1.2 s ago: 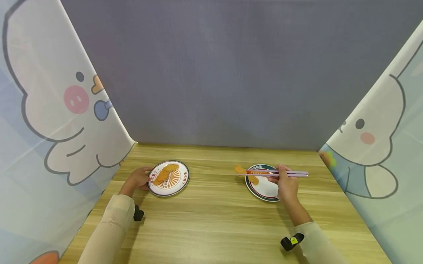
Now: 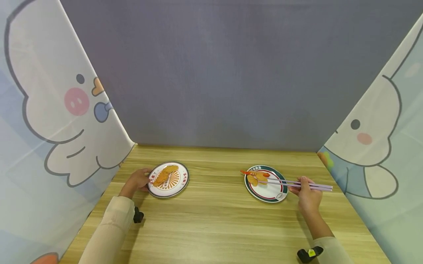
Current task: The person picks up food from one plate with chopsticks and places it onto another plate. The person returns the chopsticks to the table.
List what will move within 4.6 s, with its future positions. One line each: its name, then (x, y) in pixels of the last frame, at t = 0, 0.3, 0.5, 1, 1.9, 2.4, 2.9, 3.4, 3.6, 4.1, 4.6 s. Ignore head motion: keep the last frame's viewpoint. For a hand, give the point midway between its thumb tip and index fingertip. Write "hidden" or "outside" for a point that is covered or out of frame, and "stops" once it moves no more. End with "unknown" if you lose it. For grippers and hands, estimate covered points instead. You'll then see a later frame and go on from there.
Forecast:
pair of purple chopsticks: (297, 185) (300, 186) (299, 187) (300, 186) (284, 180) (267, 176) (252, 174) (237, 174) (231, 174) (227, 175) (214, 175)
right hand: (305, 180) (306, 182) (306, 182) (308, 181) (292, 175) (273, 171) (256, 169) (242, 169) (237, 169) (228, 170) (216, 171)

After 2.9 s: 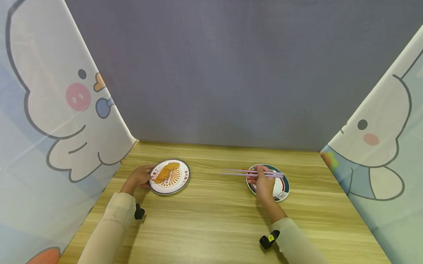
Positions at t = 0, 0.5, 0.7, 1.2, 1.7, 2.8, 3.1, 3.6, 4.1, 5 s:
pair of purple chopsticks: (254, 173) (238, 173) (233, 173) (228, 173) (215, 173) (197, 174) (195, 174) (191, 175) (192, 175) (198, 175)
right hand: (258, 169) (243, 168) (239, 168) (230, 168) (217, 169) (196, 169) (196, 169) (195, 170) (196, 171) (203, 172)

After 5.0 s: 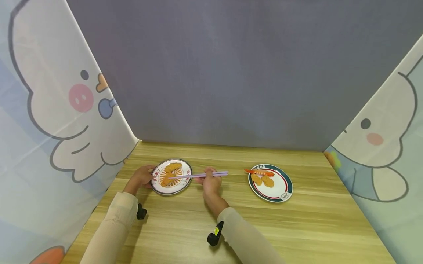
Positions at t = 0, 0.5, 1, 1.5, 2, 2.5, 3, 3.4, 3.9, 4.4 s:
pair of purple chopsticks: (200, 175) (204, 175) (208, 172) (214, 172) (225, 172) (240, 171) (249, 172) (259, 172) (272, 173) (288, 174)
fried chicken drumstick: (167, 180) (173, 180) (175, 177) (180, 175) (192, 174) (204, 171) (213, 171) (221, 169) (233, 170) (249, 169)
right hand: (205, 172) (209, 171) (213, 169) (220, 168) (233, 168) (249, 167) (259, 168) (268, 168) (281, 170) (298, 172)

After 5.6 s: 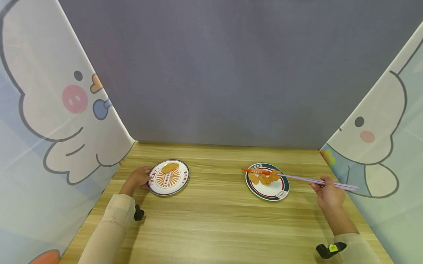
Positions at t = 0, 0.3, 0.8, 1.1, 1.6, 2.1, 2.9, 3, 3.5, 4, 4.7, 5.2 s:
pair of purple chopsticks: (317, 181) (321, 183) (320, 184) (316, 182) (315, 181) (310, 178) (294, 175) (292, 174) (282, 172) (271, 170) (262, 168) (252, 166)
right hand: (329, 179) (333, 180) (332, 181) (328, 180) (326, 179) (320, 176) (302, 171) (300, 170) (290, 167) (279, 164) (269, 162) (258, 161)

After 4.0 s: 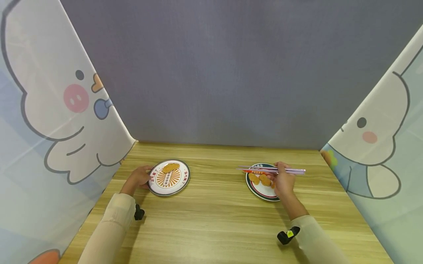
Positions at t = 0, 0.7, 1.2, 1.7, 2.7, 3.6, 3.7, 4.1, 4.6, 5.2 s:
pair of purple chopsticks: (272, 170) (262, 168) (252, 166) (245, 166) (230, 165) (214, 165) (211, 164) (205, 164) (196, 164) (191, 164)
right hand: (279, 165) (270, 163) (259, 161) (252, 160) (234, 160) (215, 158) (213, 158) (205, 158) (191, 158) (184, 159)

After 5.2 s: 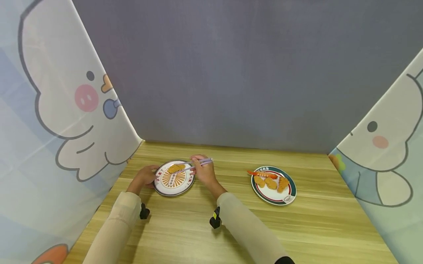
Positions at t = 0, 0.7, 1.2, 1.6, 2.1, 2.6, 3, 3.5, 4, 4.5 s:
pair of purple chopsticks: (196, 165) (200, 163) (203, 164) (206, 165) (209, 164) (207, 164) (201, 165) (197, 165) (198, 166) (203, 165)
right hand: (189, 160) (197, 157) (202, 158) (206, 158) (210, 159) (209, 158) (199, 159) (192, 160) (196, 159) (203, 160)

